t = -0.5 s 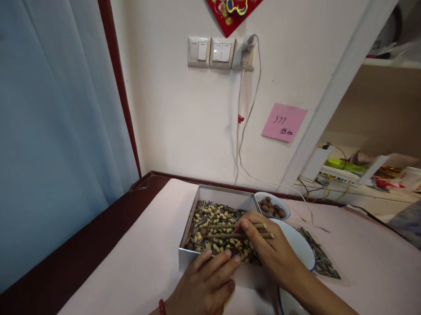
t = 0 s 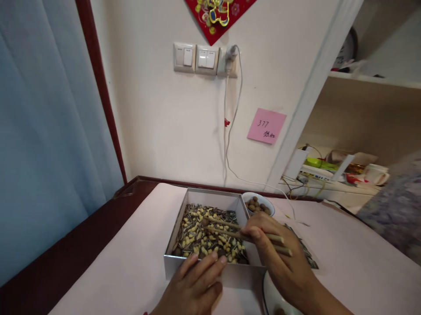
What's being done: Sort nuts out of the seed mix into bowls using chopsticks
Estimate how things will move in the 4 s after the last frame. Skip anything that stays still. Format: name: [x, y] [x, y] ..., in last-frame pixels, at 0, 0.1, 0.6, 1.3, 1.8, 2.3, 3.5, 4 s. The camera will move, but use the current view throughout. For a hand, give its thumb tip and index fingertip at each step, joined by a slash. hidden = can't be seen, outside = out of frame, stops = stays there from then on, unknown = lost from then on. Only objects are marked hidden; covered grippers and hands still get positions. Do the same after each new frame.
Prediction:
pair of wooden chopsticks: [243, 234] [269, 226] [293, 208] [213, 232] [211, 234] [243, 232] [253, 222] [238, 221]
round brown nut: [205, 222] [222, 207] hidden hidden hidden hidden hidden hidden
right hand: [252, 226]/[244, 241] [280, 221]/[266, 230] [302, 200]/[290, 205] [216, 222]/[217, 239] [211, 225]/[214, 243] [255, 225]/[244, 238] [261, 212]/[253, 224] [240, 211]/[242, 227]

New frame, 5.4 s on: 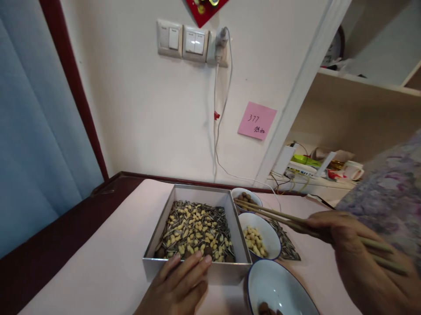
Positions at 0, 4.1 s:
pair of wooden chopsticks: [309, 228] [359, 243]
right hand: [334, 225]/[312, 226] [376, 237]/[357, 242]

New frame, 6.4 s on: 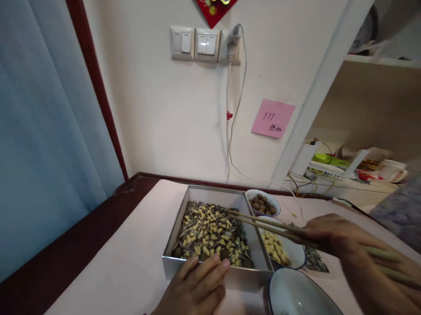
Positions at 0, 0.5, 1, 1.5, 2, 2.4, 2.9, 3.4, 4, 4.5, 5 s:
pair of wooden chopsticks: [312, 239] [208, 233] [218, 230] [235, 223] [217, 217] [223, 214] [395, 238] [374, 243] [250, 222] [261, 222] [382, 239]
left hand: [222, 291]/[224, 291] [223, 286]/[227, 285] [224, 285]/[230, 279] [224, 286]/[229, 286] [225, 287]/[229, 282] [223, 288]/[226, 288] [222, 294]/[228, 287] [225, 295]/[227, 287] [221, 290]/[224, 289] [221, 290]/[224, 289] [223, 293]/[228, 287]
right hand: [331, 234]/[311, 231] [208, 223]/[209, 241] [219, 218]/[220, 236] [235, 214]/[235, 230] [217, 206]/[223, 224] [227, 202]/[228, 219] outside/[408, 235] outside/[371, 238] [254, 212]/[250, 226] [264, 212]/[257, 224] outside/[396, 241]

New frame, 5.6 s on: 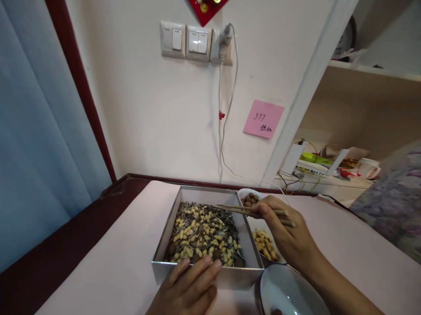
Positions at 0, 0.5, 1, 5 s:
pair of wooden chopsticks: [255, 213] [227, 204] [229, 205] [220, 200]
left hand: [213, 293]/[217, 289] [212, 292]/[217, 289] [212, 292]/[216, 291] [237, 206]/[233, 212]
right hand: [260, 204]/[256, 218] [225, 194]/[231, 208] [228, 195]/[232, 208] unknown

